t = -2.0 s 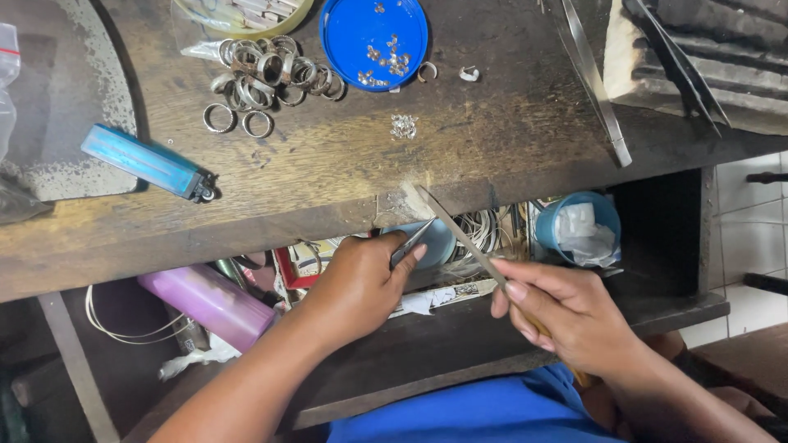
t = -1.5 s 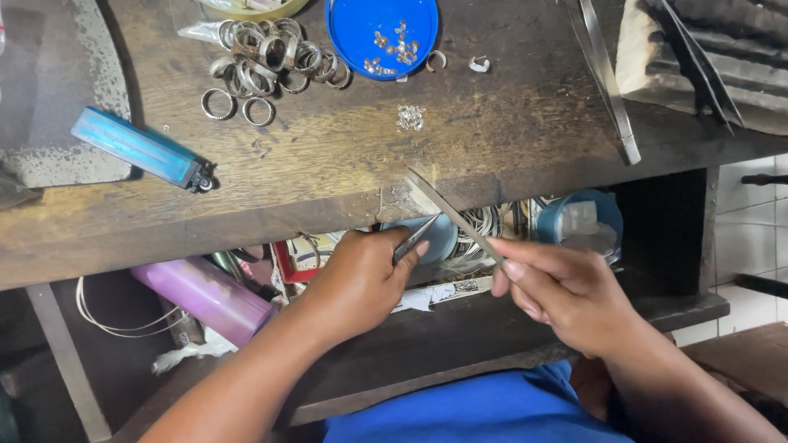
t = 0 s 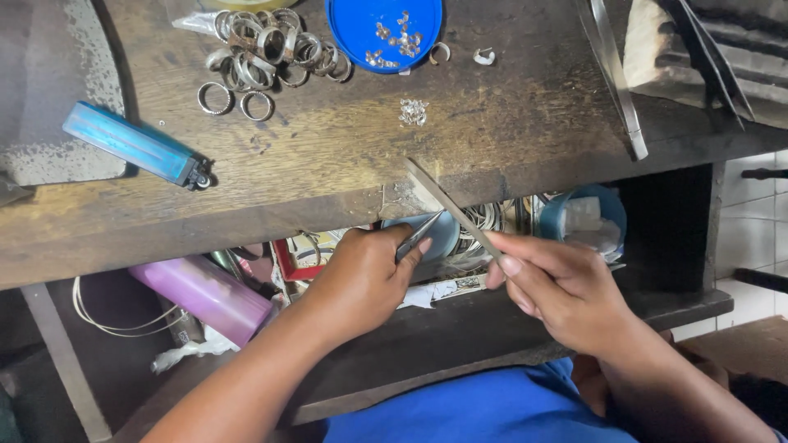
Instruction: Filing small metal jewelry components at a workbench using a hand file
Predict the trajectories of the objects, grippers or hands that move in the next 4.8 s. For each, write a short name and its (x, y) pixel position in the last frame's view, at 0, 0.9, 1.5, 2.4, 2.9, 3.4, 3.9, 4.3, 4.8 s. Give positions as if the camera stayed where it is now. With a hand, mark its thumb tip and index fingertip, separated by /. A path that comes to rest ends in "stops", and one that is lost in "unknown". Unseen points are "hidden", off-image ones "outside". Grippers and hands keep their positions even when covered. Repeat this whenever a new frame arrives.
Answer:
flat metal hand file with yellowish handle: (463, 220) (439, 183) (440, 185) (485, 203) (459, 222) (452, 210) (451, 207) (446, 202) (454, 214)
small pointed metal pliers: (414, 239) (430, 275) (430, 276) (411, 240) stops
left hand: (426, 244)/(414, 259) (453, 289)/(416, 305) (452, 288)/(414, 303) (429, 247)/(410, 273) (431, 246)/(407, 274) (431, 249)/(408, 274) (429, 248)/(412, 272) (429, 249)/(420, 265) (428, 248)/(423, 257)
right hand: (509, 264)/(488, 231) (476, 256)/(496, 214) (477, 254)/(496, 214) (521, 265)/(509, 220) (495, 273)/(476, 238) (490, 264)/(472, 230) (490, 266)/(473, 228) (486, 259)/(471, 227) (494, 270)/(476, 236)

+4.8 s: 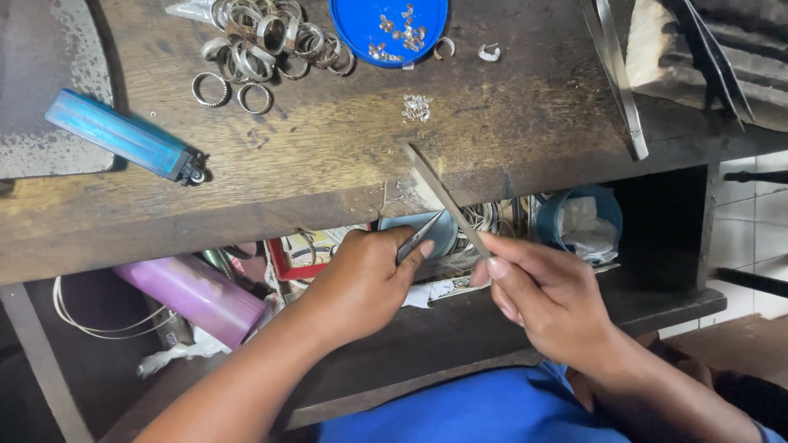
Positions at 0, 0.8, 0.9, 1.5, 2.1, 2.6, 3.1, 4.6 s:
flat metal hand file with yellowish handle: (456, 212) (474, 236) (467, 230) (427, 205) (443, 178) (445, 172) (449, 162) (444, 192)
small pointed metal pliers: (415, 239) (416, 239) (416, 240) (423, 271) (430, 281) stops
left hand: (429, 247)/(423, 256) (427, 245)/(419, 258) (426, 247)/(415, 263) (421, 285)/(403, 283) (448, 295)/(410, 301) stops
right hand: (497, 269)/(478, 234) (512, 293)/(494, 255) (505, 282)/(490, 243) (476, 265)/(472, 213) (485, 273)/(491, 211) (484, 268)/(483, 204) (485, 260)/(488, 198) (475, 252)/(494, 214)

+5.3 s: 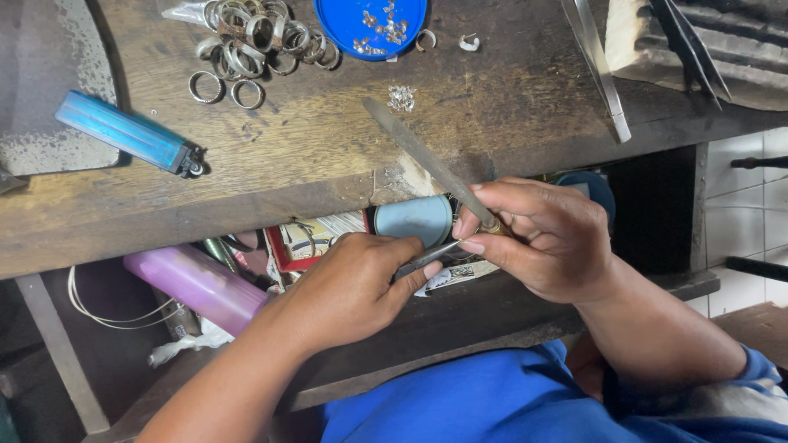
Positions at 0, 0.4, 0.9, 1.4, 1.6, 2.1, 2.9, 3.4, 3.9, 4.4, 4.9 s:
flat metal hand file with yellowish handle: (436, 170) (465, 128) (477, 220) (461, 201) (473, 205) (475, 207) (486, 165) (450, 168) (453, 155) (452, 151) (480, 213)
small pointed metal pliers: (424, 258) (403, 226) (405, 224) (404, 223) (405, 222) (407, 222) (410, 229) (428, 265) (428, 264) (428, 262) (407, 225)
left hand: (437, 270)/(407, 278) (415, 234)/(380, 256) (410, 231)/(387, 248) (413, 228)/(392, 249) (412, 229)/(391, 252) (417, 228)/(393, 254) (406, 241)/(398, 247) (448, 273)/(416, 283) (453, 277)/(417, 292) (452, 273)/(412, 289) (422, 230)/(406, 253)
right hand: (464, 237)/(477, 194) (500, 213)/(501, 165) (530, 259)/(502, 224) (518, 232)/(489, 206) (538, 236)/(508, 206) (534, 241)/(508, 216) (533, 227)/(521, 189) (466, 251)/(483, 200) (470, 242)/(490, 193) (468, 238)/(482, 191) (523, 265)/(503, 224)

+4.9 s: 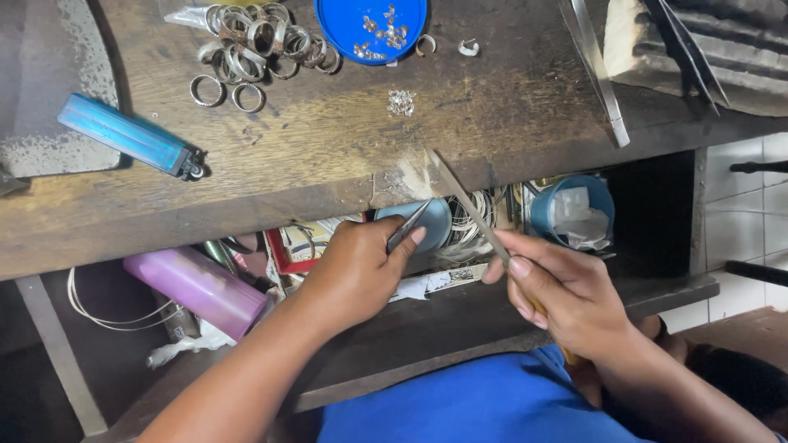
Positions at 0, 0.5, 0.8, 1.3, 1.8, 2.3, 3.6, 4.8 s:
flat metal hand file with yellowish handle: (477, 217) (461, 219) (440, 194) (431, 184) (442, 196) (439, 194) (425, 175) (465, 215)
small pointed metal pliers: (405, 228) (406, 228) (406, 226) (406, 226) (407, 228) (407, 226) (419, 264) (407, 225)
left hand: (419, 233)/(404, 255) (424, 235)/(417, 259) (424, 237)/(405, 264) (423, 236)/(406, 266) (422, 236)/(401, 265) (422, 236)/(396, 267) (433, 276)/(417, 282) (417, 230)/(395, 254)
right hand: (519, 269)/(499, 228) (502, 267)/(480, 231) (484, 243)/(464, 208) (479, 235)/(459, 199) (484, 250)/(465, 215) (482, 245)/(464, 211) (455, 249)/(465, 201) (515, 262)/(490, 229)

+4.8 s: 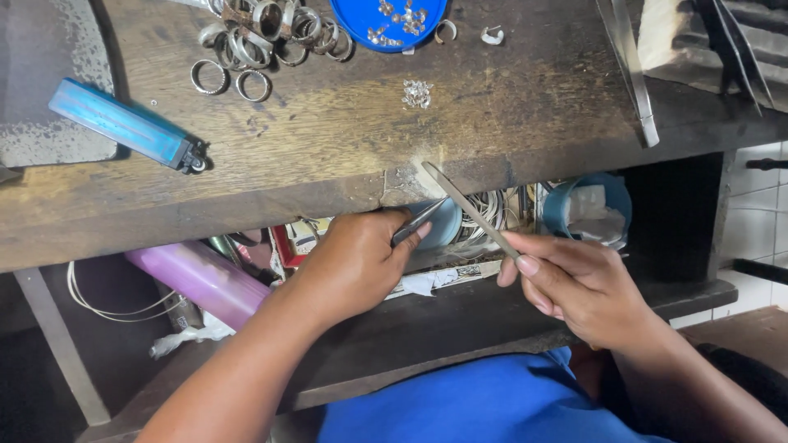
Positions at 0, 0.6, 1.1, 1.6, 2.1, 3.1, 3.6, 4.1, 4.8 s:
flat metal hand file with yellowish handle: (477, 217) (459, 199) (449, 192) (445, 173) (437, 183) (450, 165) (487, 235) (480, 229) (454, 196)
small pointed metal pliers: (415, 224) (414, 224) (411, 224) (426, 258) (427, 267) (423, 250) (411, 226) stops
left hand: (425, 230)/(402, 253) (425, 231)/(403, 254) (420, 232)/(393, 259) (410, 270)/(397, 267) (436, 277)/(410, 283) (436, 261)/(409, 271) (425, 231)/(402, 257) (425, 231)/(404, 255) (423, 232)/(395, 259)
right hand: (527, 267)/(502, 231) (509, 247)/(487, 213) (500, 236)/(478, 204) (479, 251)/(489, 196) (471, 254)/(484, 207) (472, 246)/(487, 188) (529, 284)/(508, 245) (520, 280)/(500, 242) (498, 248)/(477, 212)

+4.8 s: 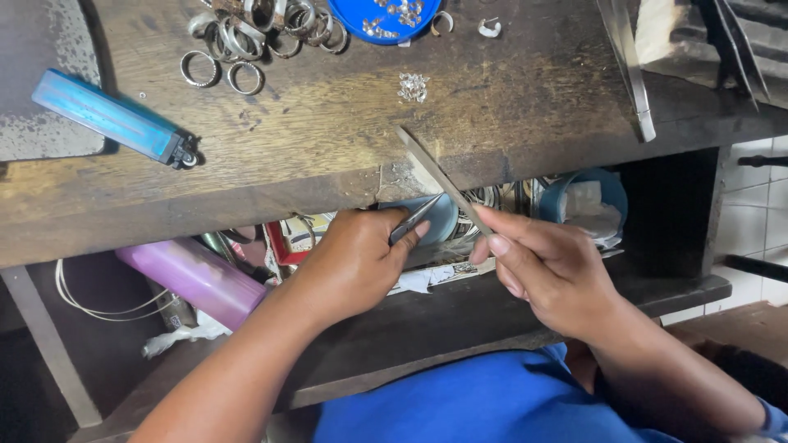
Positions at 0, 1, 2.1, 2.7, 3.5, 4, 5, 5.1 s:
flat metal hand file with yellowish handle: (453, 191) (446, 155) (432, 172) (473, 194) (476, 214) (488, 220) (451, 163) (440, 172)
small pointed metal pliers: (412, 220) (410, 220) (422, 261) (407, 220) (413, 219) (416, 218) (413, 234) (415, 238)
left hand: (422, 227)/(394, 255) (423, 231)/(394, 258) (437, 277)/(408, 280) (419, 227)/(407, 245) (424, 226)/(398, 253) (424, 228)/(400, 251) (421, 246)/(395, 256) (420, 251)/(395, 259)
right hand: (498, 243)/(477, 206) (498, 221)/(477, 188) (464, 250)/(478, 202) (518, 257)/(502, 216) (521, 265)/(499, 227) (537, 266)/(513, 233) (484, 238)/(488, 186) (475, 242)/(484, 190)

